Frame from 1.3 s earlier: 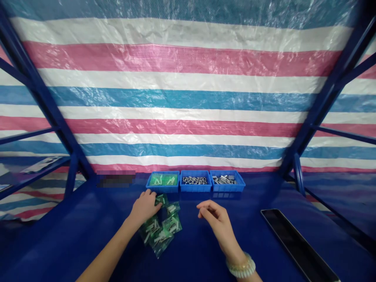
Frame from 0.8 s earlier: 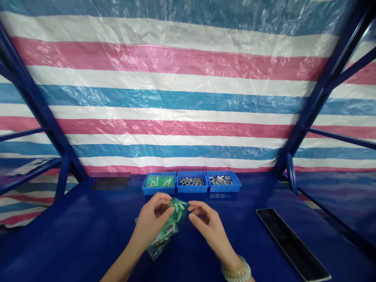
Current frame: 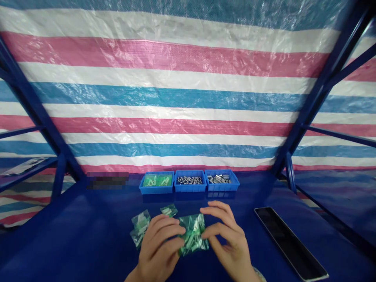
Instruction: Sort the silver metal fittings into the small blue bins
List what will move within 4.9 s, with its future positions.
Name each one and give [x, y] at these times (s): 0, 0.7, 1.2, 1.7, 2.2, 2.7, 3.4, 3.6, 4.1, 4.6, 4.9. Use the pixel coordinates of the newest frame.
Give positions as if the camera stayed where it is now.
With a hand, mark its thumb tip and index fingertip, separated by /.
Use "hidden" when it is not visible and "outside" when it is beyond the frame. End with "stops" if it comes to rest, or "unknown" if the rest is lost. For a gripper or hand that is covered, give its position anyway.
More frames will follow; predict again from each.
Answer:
small green bag of metal fittings: [193, 234] [149, 177] hidden hidden hidden hidden hidden hidden hidden hidden hidden
small green bag of metal fittings: [169, 211] [169, 211] [169, 211] [169, 211] [174, 208] [192, 224] [194, 231] [181, 205] [165, 179] hidden hidden
small green bag of metal fittings: [165, 229] [165, 229] [165, 229] [165, 229] [165, 229] [165, 229] [165, 229] [165, 229] [165, 229] [165, 228] [172, 216]
left hand: [177, 240]/[183, 245] [147, 171]/[145, 173] [162, 185]/[159, 173] [163, 190]/[161, 179] [174, 208]/[171, 206] [188, 226]/[184, 227] [185, 232]/[186, 236] [173, 200]/[171, 198] [166, 175]/[164, 172] [164, 221]/[165, 211] [171, 219]/[173, 215]
right hand: [209, 228]/[201, 239] [201, 217]/[198, 214] [200, 220]/[197, 222] [199, 223]/[196, 226] [195, 227]/[193, 225] [195, 228]/[196, 231] [204, 229]/[202, 232] [200, 226]/[195, 221] [196, 231]/[191, 234] [193, 231]/[189, 236] [196, 229]/[192, 227]

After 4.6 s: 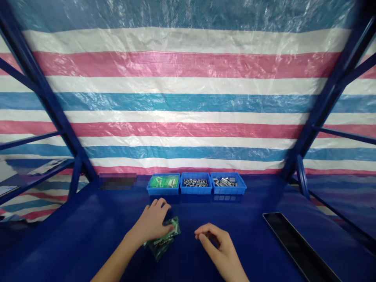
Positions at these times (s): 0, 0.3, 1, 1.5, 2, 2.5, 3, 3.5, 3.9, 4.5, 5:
small green bag of metal fittings: [172, 227] [178, 216] [204, 238] [203, 236] [189, 219] [155, 162] [158, 178] hidden hidden hidden hidden
small green bag of metal fittings: [148, 233] [148, 233] [148, 233] [148, 233] [148, 233] [148, 233] [148, 233] [148, 233] [153, 227] [195, 237] [202, 248]
left hand: [171, 221]/[171, 212] [177, 220]/[179, 216] [189, 246]/[199, 256] [185, 241]/[194, 253] [185, 210]/[184, 210] [155, 157]/[154, 157] [161, 171]/[161, 168] [153, 207]/[152, 206] [150, 232]/[150, 227] [198, 235]/[193, 237] [188, 259]/[203, 268]
right hand: [199, 232]/[195, 237] [201, 231]/[198, 229] [221, 237]/[219, 253] [223, 237]/[217, 249] [207, 229]/[207, 216] [209, 232]/[206, 232] [207, 234]/[205, 235] [206, 235]/[204, 239] [203, 239]/[199, 243] [203, 234]/[201, 235] [220, 245]/[212, 261]

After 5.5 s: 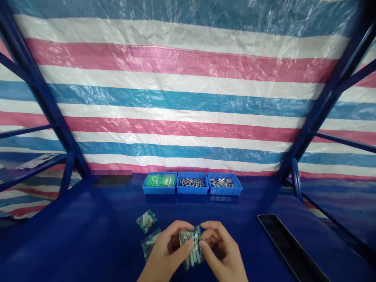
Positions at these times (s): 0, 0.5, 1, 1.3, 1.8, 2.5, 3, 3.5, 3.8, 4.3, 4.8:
small green bag of metal fittings: [192, 246] [151, 162] [156, 169] [153, 179] hidden hidden hidden hidden hidden hidden hidden
small green bag of metal fittings: [146, 221] [146, 221] [146, 221] [146, 221] [146, 222] [198, 242] [203, 252] [199, 248] [166, 169] [166, 177] hidden
left hand: [193, 242]/[194, 234] [154, 161]/[152, 161] [157, 167]/[156, 164] [158, 170]/[157, 166] [147, 222]/[147, 216] [192, 239]/[187, 228] [181, 258]/[195, 266] [200, 244]/[197, 244] [165, 171]/[165, 170] [170, 170]/[168, 166] [153, 254]/[159, 232]
right hand: [202, 239]/[201, 230] [204, 237]/[201, 231] [207, 236]/[204, 235] [208, 240]/[204, 241] [202, 241]/[199, 244] [204, 244]/[204, 238] [220, 247]/[210, 267] [206, 238]/[206, 236] [204, 231]/[204, 231] [204, 238]/[199, 238] [202, 241]/[197, 241]

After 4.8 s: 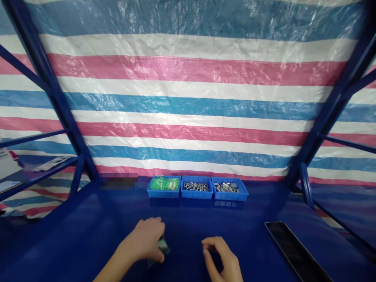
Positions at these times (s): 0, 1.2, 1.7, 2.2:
small green bag of metal fittings: [160, 248] [204, 245] [200, 240] [171, 167]
left hand: [158, 258]/[164, 236] [186, 251]/[197, 260] [198, 239]/[194, 238] [170, 167]/[169, 165]
right hand: [207, 246]/[202, 247] [222, 244]/[215, 255] [208, 240]/[206, 238] [211, 239]/[208, 236]

